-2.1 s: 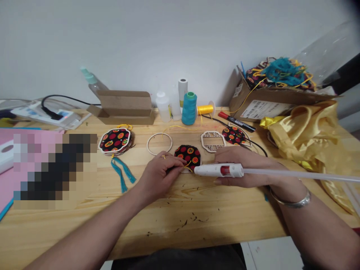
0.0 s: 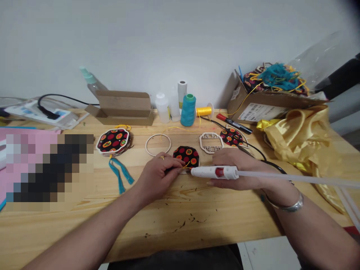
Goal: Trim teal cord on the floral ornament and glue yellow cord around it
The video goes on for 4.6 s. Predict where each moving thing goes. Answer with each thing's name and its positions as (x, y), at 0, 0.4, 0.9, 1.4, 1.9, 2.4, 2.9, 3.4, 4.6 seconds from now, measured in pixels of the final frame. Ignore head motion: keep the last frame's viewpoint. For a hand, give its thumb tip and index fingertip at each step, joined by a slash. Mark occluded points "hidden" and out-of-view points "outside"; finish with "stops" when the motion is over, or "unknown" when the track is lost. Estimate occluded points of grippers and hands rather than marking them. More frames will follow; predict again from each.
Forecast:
left hand: (181, 168)/(186, 168) (181, 168)/(186, 168) (181, 168)/(186, 168) (181, 168)/(186, 168) (181, 168)/(187, 168) (181, 168)/(187, 168) (181, 168)/(186, 169) (179, 171)/(183, 173) (180, 179)/(180, 180)

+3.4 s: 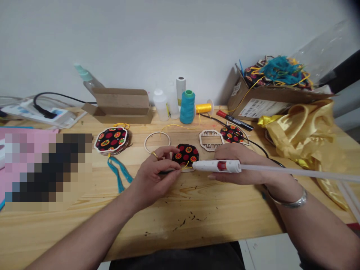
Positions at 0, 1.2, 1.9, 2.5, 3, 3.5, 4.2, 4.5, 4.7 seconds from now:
left hand: (178, 170)/(182, 171) (180, 177)/(179, 178) (179, 171)/(179, 174) (180, 171)/(180, 173) (180, 174)/(180, 172) (178, 173)/(177, 170) (180, 173)/(178, 180) stops

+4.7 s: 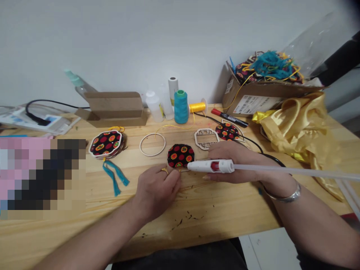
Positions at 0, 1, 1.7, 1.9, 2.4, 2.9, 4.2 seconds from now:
left hand: (177, 174)/(174, 182) (180, 180)/(179, 178) (177, 178)/(176, 181) (177, 177)/(176, 181) (177, 177)/(176, 181) (177, 176)/(175, 181) (170, 177)/(181, 170)

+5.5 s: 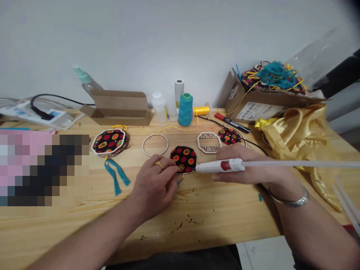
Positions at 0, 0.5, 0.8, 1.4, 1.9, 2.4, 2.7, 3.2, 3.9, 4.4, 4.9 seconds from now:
white hot glue gun: (223, 166) (226, 162) (220, 154) (212, 154) (207, 155) (204, 156) (203, 156) (203, 154) (205, 153) (210, 152) (213, 150)
teal tassel with yellow cord: (180, 182) (179, 182) (174, 188) stops
left hand: (174, 175)/(182, 171) (175, 174)/(179, 167) (177, 174)/(173, 146) (177, 172)/(173, 143) stops
right hand: (217, 176)/(229, 175) (218, 173)/(230, 171) (210, 161)/(222, 162) (201, 160)/(210, 160) (196, 161)/(208, 162) (190, 160)/(203, 163) (190, 160)/(202, 164) (191, 158)/(203, 164) (194, 157)/(204, 162) (197, 155)/(209, 160) (201, 153)/(204, 156)

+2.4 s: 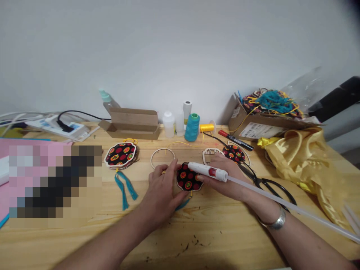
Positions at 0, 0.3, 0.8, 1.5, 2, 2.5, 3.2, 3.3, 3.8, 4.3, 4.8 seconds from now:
white hot glue gun: (210, 172) (209, 172) (209, 171) (211, 170) (217, 169) (221, 167) (234, 163) (234, 162) (264, 146) (240, 156) (240, 154)
left hand: (185, 189)/(181, 159) (185, 190)/(180, 159) (185, 189)/(180, 159) (185, 189)/(180, 159) (185, 189)/(180, 158) (184, 188)/(180, 158) (185, 189)/(179, 160) (185, 189)/(178, 159) (179, 183)/(175, 158) (176, 183)/(174, 160) (175, 181)/(173, 160)
right hand: (198, 176)/(210, 180) (198, 176)/(209, 181) (199, 174)/(211, 180) (201, 173)/(211, 179) (205, 172)/(216, 177) (209, 170)/(212, 172) (215, 165)/(225, 171) (215, 165)/(225, 171) (234, 153)/(230, 148) (230, 158)/(229, 157) (236, 156)/(231, 150)

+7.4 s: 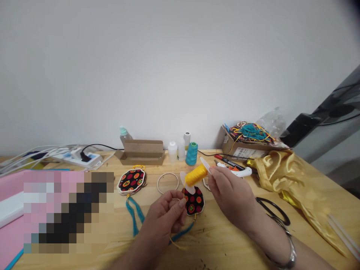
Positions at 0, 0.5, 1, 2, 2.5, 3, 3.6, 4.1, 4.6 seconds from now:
spool of yellow cord: (196, 175) (214, 212) (204, 190) (206, 208) (204, 195) (217, 149) (203, 150) hidden hidden
right hand: (211, 178)/(207, 175) (215, 189)/(216, 202) (213, 189)/(213, 198) (216, 198)/(206, 189) (190, 210)/(201, 179) (208, 156)/(216, 141) (205, 156)/(206, 144) (191, 152)/(194, 137) (194, 146)/(197, 143)

